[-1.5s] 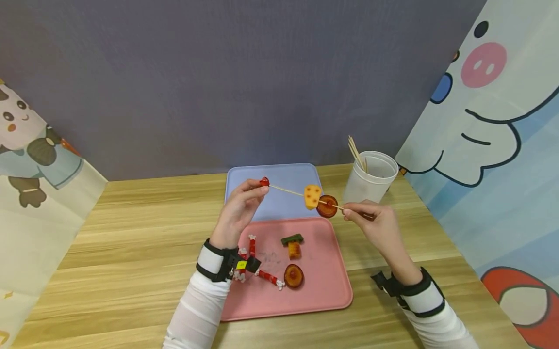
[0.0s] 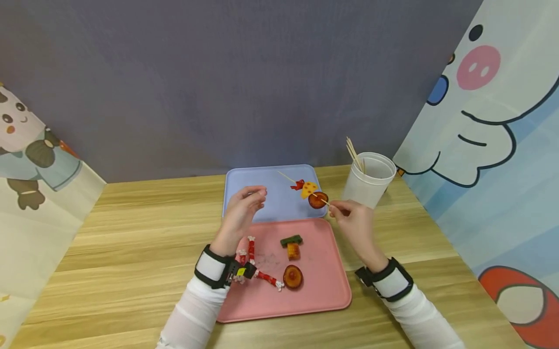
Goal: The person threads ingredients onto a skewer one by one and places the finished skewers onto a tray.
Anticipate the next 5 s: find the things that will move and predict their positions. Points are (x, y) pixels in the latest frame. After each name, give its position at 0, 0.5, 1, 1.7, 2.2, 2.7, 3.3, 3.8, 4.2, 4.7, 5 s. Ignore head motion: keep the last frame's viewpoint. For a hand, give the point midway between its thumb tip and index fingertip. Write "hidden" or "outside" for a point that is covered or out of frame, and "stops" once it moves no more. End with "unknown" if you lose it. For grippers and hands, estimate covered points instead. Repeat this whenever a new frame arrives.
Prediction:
wooden skewer with lotus root and mushroom: (310, 192) (309, 188) (308, 186) (300, 194) stops
left hand: (265, 191) (237, 198) (217, 202) (215, 202) (214, 202) (213, 202) (231, 198) (244, 197) (256, 197) stops
right hand: (333, 206) (325, 197) (321, 195) (309, 207) (302, 209) (302, 209) (348, 179) (374, 167) (373, 165) stops

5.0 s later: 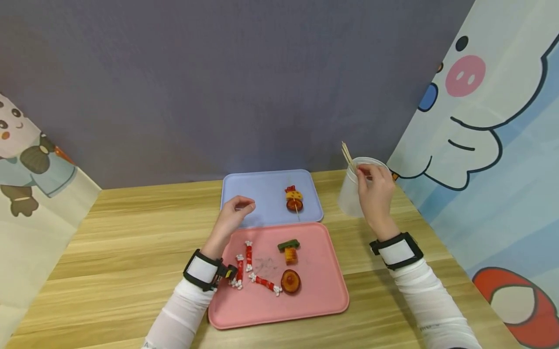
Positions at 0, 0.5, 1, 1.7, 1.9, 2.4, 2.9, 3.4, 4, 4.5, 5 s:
wooden skewer: hidden hidden (360, 173) (372, 168) (375, 169) (363, 177) (335, 191) (324, 199) (320, 200) (307, 184) (285, 189)
left hand: (255, 204) (255, 203) (255, 199) (264, 194) (265, 194) (275, 192) (291, 194) (307, 207) (313, 217) (306, 205) (298, 199)
right hand: (363, 168) (363, 167) (368, 160) (394, 152) (405, 154) (389, 165) (360, 174) (340, 183) (331, 188) (334, 187) (334, 203)

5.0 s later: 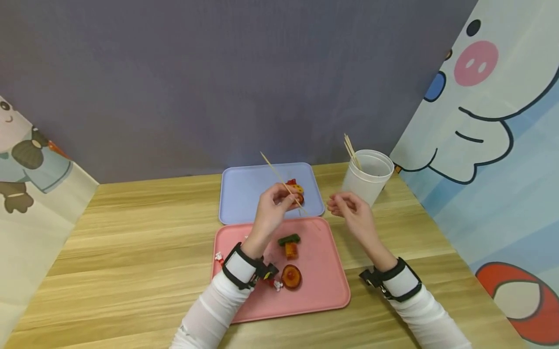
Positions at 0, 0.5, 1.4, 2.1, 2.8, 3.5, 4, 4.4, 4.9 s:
wooden skewer: (285, 184) (288, 190) (304, 195) (322, 196) (327, 195) (326, 193) (313, 186) (307, 179) (301, 178)
round brown toy mushroom: (291, 276) (291, 276) (291, 276) (291, 276) (294, 277) (294, 276) (282, 234) (270, 211) (258, 191)
left hand: (298, 194) (298, 194) (303, 229) (297, 277) (298, 284) (299, 284) (288, 238) (276, 213) (264, 190)
right hand: (336, 198) (328, 220) (344, 221) (361, 222) (366, 221) (367, 219) (358, 209) (354, 202) (349, 200)

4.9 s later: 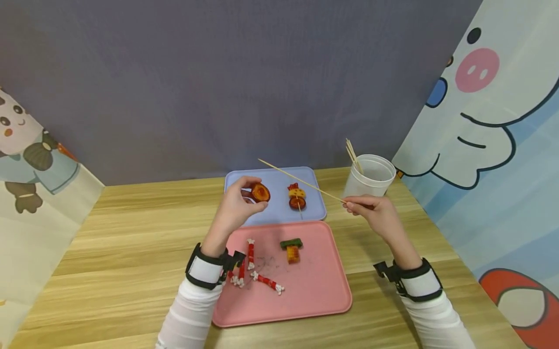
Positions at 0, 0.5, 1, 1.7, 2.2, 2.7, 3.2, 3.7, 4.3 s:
round brown toy mushroom: (260, 194) (250, 178) (243, 174) (246, 175) (247, 175) (248, 176) (250, 176) (249, 176) (253, 177)
left hand: (266, 193) (255, 177) (248, 171) (251, 173) (251, 173) (253, 174) (253, 175) (252, 174) (257, 175)

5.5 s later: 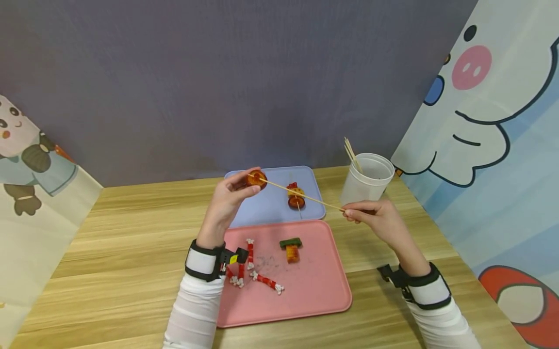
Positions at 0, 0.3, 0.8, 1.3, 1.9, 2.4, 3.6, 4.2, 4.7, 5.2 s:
wooden skewer: (299, 194) (298, 194) (294, 196) (289, 196) (287, 198) (286, 196) (285, 199) (283, 198) (286, 199) (314, 197)
round brown toy mushroom: (257, 179) (257, 181) (273, 189) (286, 196) (288, 201) (292, 201) (293, 206) (304, 214) (307, 215) (333, 212)
left hand: (259, 179) (259, 180) (279, 191) (291, 198) (291, 202) (297, 204) (297, 208) (312, 217) (311, 218) (302, 242)
right hand: (348, 211) (349, 211) (342, 216) (339, 217) (336, 220) (337, 220) (334, 223) (329, 225) (330, 226) (354, 224)

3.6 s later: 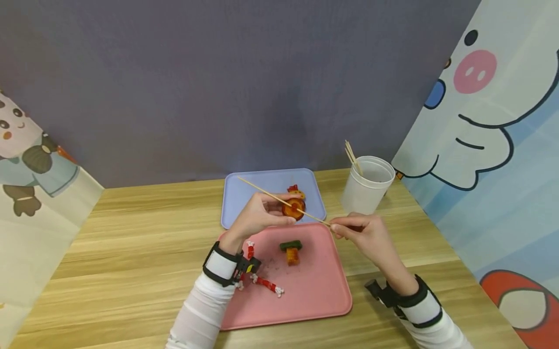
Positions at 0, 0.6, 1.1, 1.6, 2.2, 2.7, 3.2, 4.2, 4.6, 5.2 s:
wooden skewer: (286, 202) (284, 201) (286, 201) (315, 199) (329, 200) (331, 200) (328, 199) (302, 185) (297, 186) (291, 199)
round brown toy mushroom: (293, 208) (305, 216) (308, 217) (334, 214) (345, 214) (346, 215) (344, 212) (324, 203) (320, 204) (317, 215)
orange toy corn piece: (293, 257) (293, 257) (293, 257) (293, 257) (296, 254) (296, 255) (294, 253) (259, 184) (247, 179) (234, 171)
left hand: (298, 210) (312, 219) (312, 220) (303, 245) (297, 258) (296, 259) (295, 257) (259, 186) (245, 178) (229, 171)
right hand: (335, 226) (330, 228) (331, 228) (355, 227) (366, 225) (367, 225) (364, 223) (346, 214) (343, 215) (340, 224)

